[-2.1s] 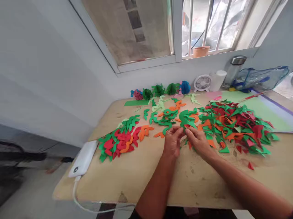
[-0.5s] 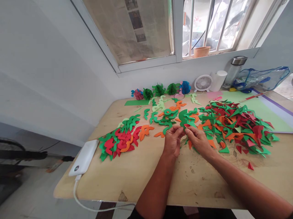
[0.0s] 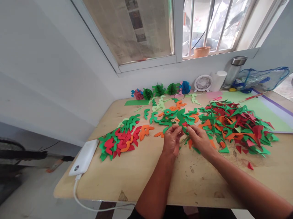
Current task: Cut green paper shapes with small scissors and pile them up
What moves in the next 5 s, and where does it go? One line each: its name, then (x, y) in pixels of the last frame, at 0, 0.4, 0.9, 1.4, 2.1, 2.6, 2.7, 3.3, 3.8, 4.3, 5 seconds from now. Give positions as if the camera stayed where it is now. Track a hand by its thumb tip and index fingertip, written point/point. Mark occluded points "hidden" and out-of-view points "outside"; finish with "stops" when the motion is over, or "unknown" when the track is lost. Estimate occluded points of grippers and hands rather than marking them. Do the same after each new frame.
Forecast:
small black scissors: hidden (194, 125) (195, 125) (196, 125) (206, 120) (195, 126) (195, 126) (193, 133) (198, 125) (207, 121) (220, 114)
green curved paper cutout: (183, 119) (187, 121) (187, 122) (187, 122) (189, 125) (182, 124) (182, 124) (179, 125) (173, 131) (168, 137) (163, 135)
left hand: (182, 127)/(180, 129) (187, 130)/(185, 132) (187, 130)/(185, 132) (187, 130)/(185, 131) (186, 130)/(182, 132) (179, 126)/(176, 122) (178, 125)/(174, 122) (179, 126)/(177, 126) unknown
right hand: (187, 128)/(187, 134) (189, 128)/(192, 131) (189, 128)/(193, 132) (189, 128)/(193, 130) (197, 121)/(199, 125) (187, 128)/(190, 131) (188, 128)/(191, 131) (186, 132)/(189, 136) (192, 125)/(193, 130) unknown

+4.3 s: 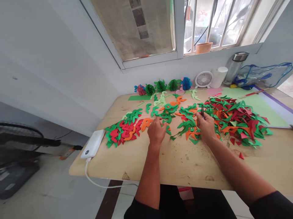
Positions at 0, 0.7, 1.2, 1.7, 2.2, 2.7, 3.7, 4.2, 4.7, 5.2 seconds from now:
small black scissors: (202, 114) (215, 107) (225, 111) (218, 115) (225, 115) (230, 115) (231, 115) (231, 115) (212, 122) (211, 122)
left hand: (167, 124)/(166, 122) (184, 134)/(186, 135) (182, 127)/(183, 123) (182, 123)/(183, 123) (174, 123)/(174, 119) (191, 128)/(192, 128) unknown

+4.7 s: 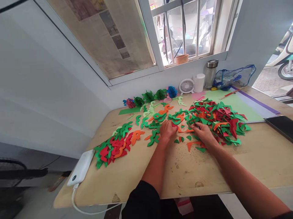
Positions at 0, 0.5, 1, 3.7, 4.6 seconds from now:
small black scissors: (195, 126) (195, 126) (195, 126) (220, 117) (221, 116)
heap of red and green paper scraps: (217, 120) (217, 120) (217, 120) (224, 113) (225, 114)
left hand: (174, 128)/(173, 125) (173, 125)/(172, 125) (173, 124)/(171, 124) (205, 125)/(209, 124) (181, 138)/(185, 139)
right hand: (190, 126)/(192, 130) (191, 126)/(192, 130) (191, 126)/(193, 131) (216, 115)/(212, 116) (214, 115)/(211, 116)

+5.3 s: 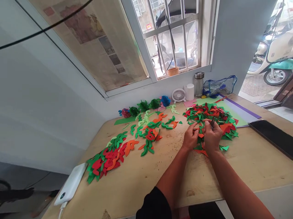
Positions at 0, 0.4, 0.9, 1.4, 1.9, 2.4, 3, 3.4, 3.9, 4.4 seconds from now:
small black scissors: (212, 123) (210, 123) (211, 123) (213, 123) (213, 123) (218, 123) (218, 123) (218, 122) (220, 121) (192, 129)
left hand: (196, 130)/(196, 123) (178, 124)/(179, 122) (196, 126)/(196, 127) (188, 154)/(190, 141) (190, 149)/(193, 150) (206, 130)/(210, 130) (202, 151)/(204, 147) (203, 141)/(204, 143) (208, 127)/(211, 123) (172, 137)/(173, 132)
right hand: (206, 121)/(204, 122) (203, 122)/(201, 122) (204, 122)/(202, 122) (206, 121)/(204, 122) (208, 121)/(204, 122) (212, 120)/(208, 120) (211, 120)/(209, 121) (210, 120)/(208, 121) (210, 120)/(209, 120) (186, 130)/(187, 130)

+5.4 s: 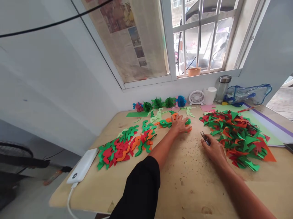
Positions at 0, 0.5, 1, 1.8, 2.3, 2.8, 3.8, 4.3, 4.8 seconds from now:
green rectangular paper strip: (137, 114) (137, 114) (137, 114) (137, 114) (137, 114) (137, 114) (137, 114) (143, 116) (146, 116)
pile of red, green and orange paper shapes: (122, 149) (126, 144) (140, 131) stops
left hand: (191, 127)/(188, 120) (176, 141)/(176, 134) (192, 116)/(190, 110) (176, 132)/(176, 131) (185, 113)/(186, 114) (177, 127)/(176, 129) unknown
right hand: (203, 141)/(202, 137) (201, 141)/(199, 139) (201, 141)/(199, 139) (200, 141)/(198, 140) stops

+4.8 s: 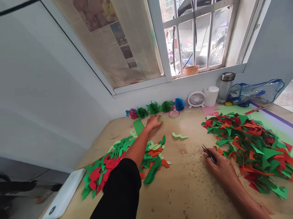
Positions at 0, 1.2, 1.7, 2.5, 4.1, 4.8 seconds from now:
green rectangular paper strip: (139, 127) (132, 124) (128, 126) stops
pile of red, green and orange paper shapes: (114, 162) (114, 162) (114, 162) (92, 218) (113, 172) (134, 183)
right hand: (205, 155)/(203, 154) (203, 156)/(203, 155) (203, 156)/(203, 154) (206, 157)/(204, 152) (206, 161)/(205, 153) (206, 161)/(204, 153)

